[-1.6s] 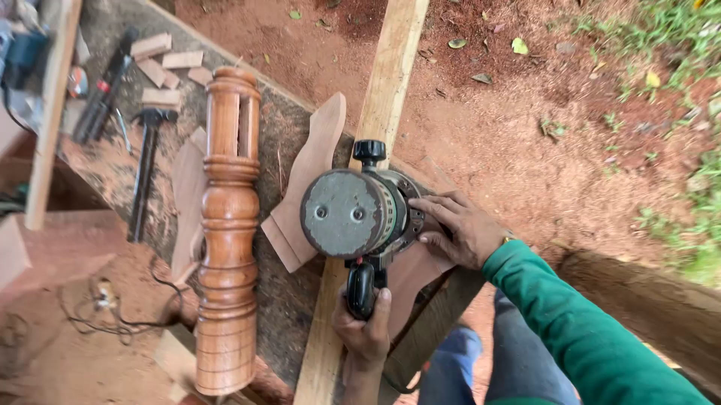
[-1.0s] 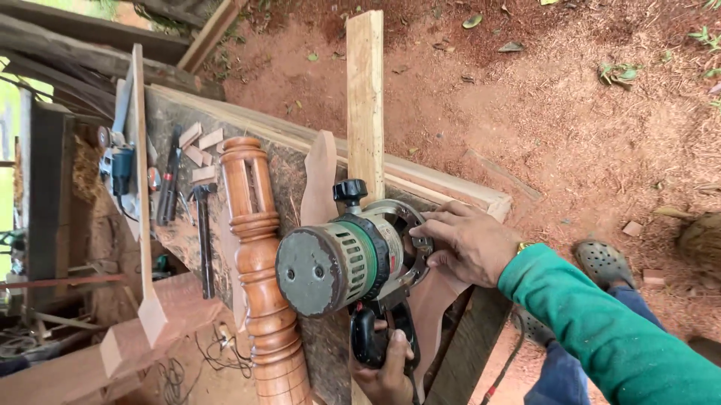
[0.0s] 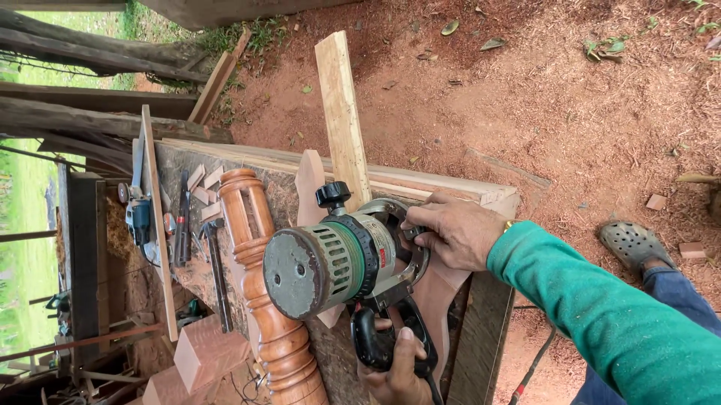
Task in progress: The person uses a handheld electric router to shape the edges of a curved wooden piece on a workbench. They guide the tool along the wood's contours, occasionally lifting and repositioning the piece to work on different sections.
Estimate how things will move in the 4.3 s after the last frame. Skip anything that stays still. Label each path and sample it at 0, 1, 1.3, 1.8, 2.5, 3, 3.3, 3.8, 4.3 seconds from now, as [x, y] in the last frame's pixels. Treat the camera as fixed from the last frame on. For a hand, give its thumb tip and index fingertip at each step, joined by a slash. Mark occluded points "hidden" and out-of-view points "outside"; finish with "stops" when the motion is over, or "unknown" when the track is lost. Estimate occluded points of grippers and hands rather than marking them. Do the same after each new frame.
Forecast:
green and grey electric router: [341, 261] [347, 260] [348, 265] [350, 260] [346, 265] [342, 271] [339, 272] [340, 276] [338, 279]
curved flat wooden piece: [439, 287] [446, 287] [449, 288] [450, 288] [447, 287] [444, 284] [437, 285] [429, 282] [418, 275]
left hand: [401, 328]/[392, 323] [412, 330]/[402, 325] [415, 336]/[404, 328] [415, 332]/[405, 328] [412, 334]/[401, 329] [407, 336]/[397, 332] [405, 336]/[397, 332] [403, 334]/[394, 331] [399, 334]/[389, 332]
right hand: [424, 238]/[408, 234] [427, 239]/[420, 229] [425, 243]/[410, 231] [431, 240]/[419, 232] [427, 240]/[411, 230] [419, 257]/[402, 234] [419, 265]/[393, 235] [423, 254]/[390, 235] [411, 258]/[387, 235]

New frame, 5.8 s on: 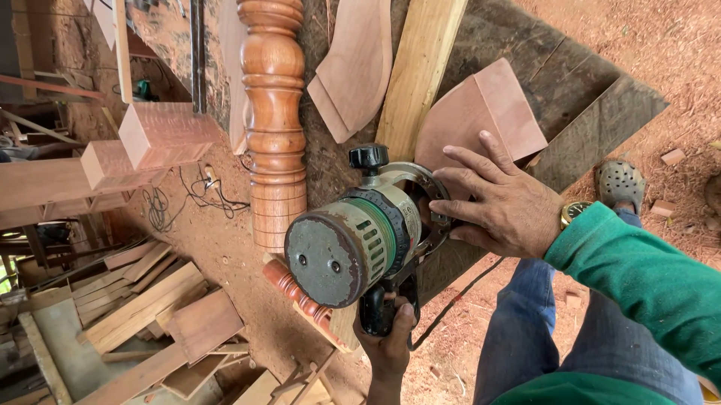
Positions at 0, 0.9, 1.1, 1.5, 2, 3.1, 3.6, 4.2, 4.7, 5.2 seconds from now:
green and grey electric router: [363, 236] [361, 266] [359, 270] [365, 282] [381, 286] [395, 304] [396, 310] [394, 322] [390, 316] [403, 307]
curved flat wooden piece: [473, 129] [495, 123] [497, 118] [494, 119] [492, 119] [495, 138] [492, 155] [452, 203] [445, 210] [449, 202]
left hand: [406, 305]/[395, 300] [411, 316]/[406, 325] [412, 320]/[399, 321] [422, 322]/[414, 330] [437, 323]/[429, 330] [461, 329]/[454, 333] [469, 329]/[458, 331] [473, 323]/[461, 325] [466, 306]/[459, 307] [479, 286]/[470, 289]
right hand: [452, 236]/[431, 207] [441, 238]/[424, 221] [440, 239]/[420, 223] [450, 237]/[415, 229] [452, 214]/[417, 234] [455, 226]/[414, 239] [468, 248]/[417, 238] [487, 215]/[430, 199] [486, 210]/[434, 198] [480, 207]/[433, 199]

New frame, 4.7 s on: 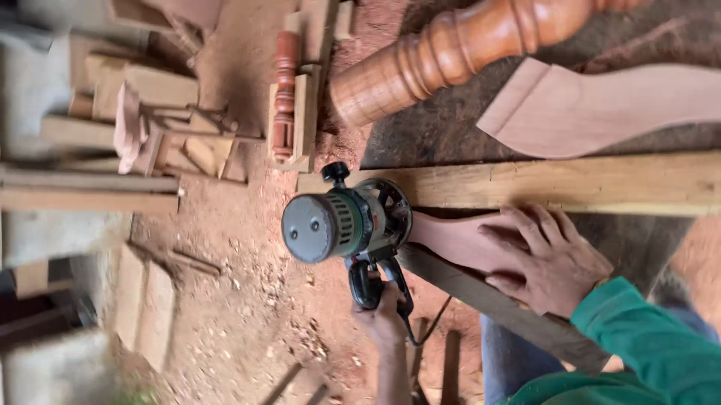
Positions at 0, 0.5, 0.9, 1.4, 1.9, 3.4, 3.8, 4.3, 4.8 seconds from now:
green and grey electric router: [342, 223] [359, 234] [370, 243] [377, 244] [382, 239] [424, 271] [442, 279] [452, 295] [458, 304]
curved flat wooden piece: [473, 242] [482, 237] [482, 230] [487, 229] [485, 232] [501, 244] [510, 242] [467, 224] [466, 221]
left hand: [392, 285]/[388, 280] [415, 291]/[408, 285] [430, 299]/[424, 294] [440, 299]/[434, 294] [445, 296]/[438, 290] [505, 326]/[494, 323] [535, 330]/[521, 325] [557, 336]/[538, 332] [568, 336]/[548, 331]
right hand: [490, 281]/[483, 228] [489, 269]/[479, 221] [487, 261]/[480, 212] [489, 262]/[479, 212] [493, 272]/[485, 208] [535, 284]/[485, 212] [533, 285]/[490, 214] [534, 287]/[495, 222] [537, 285]/[497, 225]

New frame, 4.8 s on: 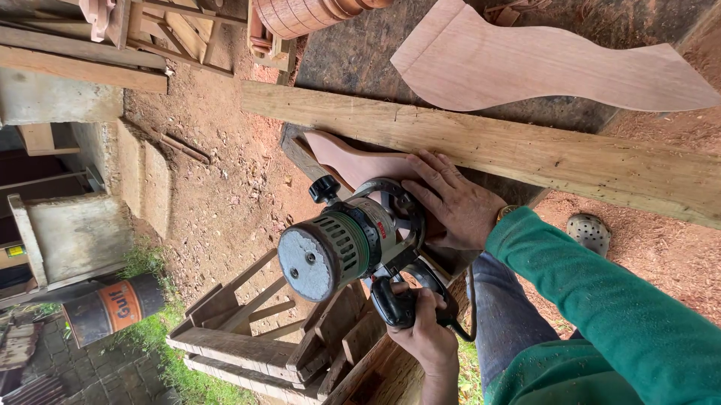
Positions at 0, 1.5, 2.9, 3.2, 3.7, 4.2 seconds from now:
green and grey electric router: [347, 244] [248, 190] [245, 175] [256, 175] [260, 179] [253, 174]
curved flat wooden piece: [383, 171] [337, 179] [436, 184] [459, 189] [447, 199] [472, 158]
left hand: [427, 292]/[412, 284] [257, 253]/[253, 254] [214, 222]/[216, 211] [223, 222]/[224, 215] [225, 224]/[230, 213] [224, 215]/[230, 199]
right hand: [427, 244]/[406, 182] [364, 205]/[375, 145] [507, 163]/[491, 135] [519, 169]/[489, 123] [503, 171]/[468, 126] [556, 165]/[550, 132]

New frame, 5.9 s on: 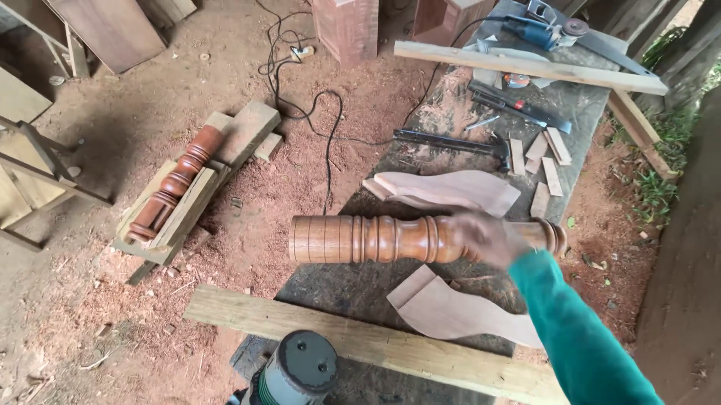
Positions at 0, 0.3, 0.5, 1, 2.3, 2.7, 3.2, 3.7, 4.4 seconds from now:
green and grey electric router: hidden [289, 367] [284, 367] [269, 371] [274, 350] [280, 361] [314, 346] [411, 316] [407, 303]
curved flat wooden piece: [462, 313] [460, 293] [465, 294] [429, 389] [430, 382] [396, 377] [413, 382] [426, 395] outside
right hand: [455, 244]/[450, 224] [467, 324]/[486, 265] [467, 319]/[486, 269] outside/[461, 355] outside/[482, 371] outside/[435, 371] [425, 399]/[459, 378] [429, 401]/[459, 378] [439, 403]/[456, 372]

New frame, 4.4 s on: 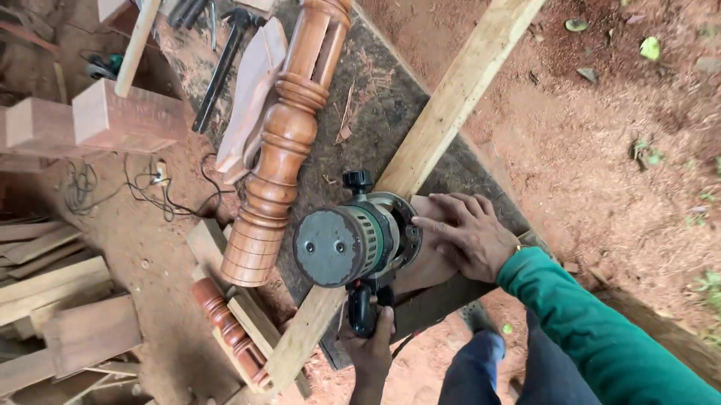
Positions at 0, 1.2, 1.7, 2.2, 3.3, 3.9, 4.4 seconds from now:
curved flat wooden piece: [426, 256] [436, 274] [439, 281] [440, 281] [443, 269] [444, 229] [447, 222]
right hand: [437, 249]/[415, 223] [433, 238]/[429, 223] [436, 237]/[432, 224] [440, 236]/[437, 223] [440, 239]/[441, 230] [433, 246]/[434, 237] [431, 247]/[431, 238]

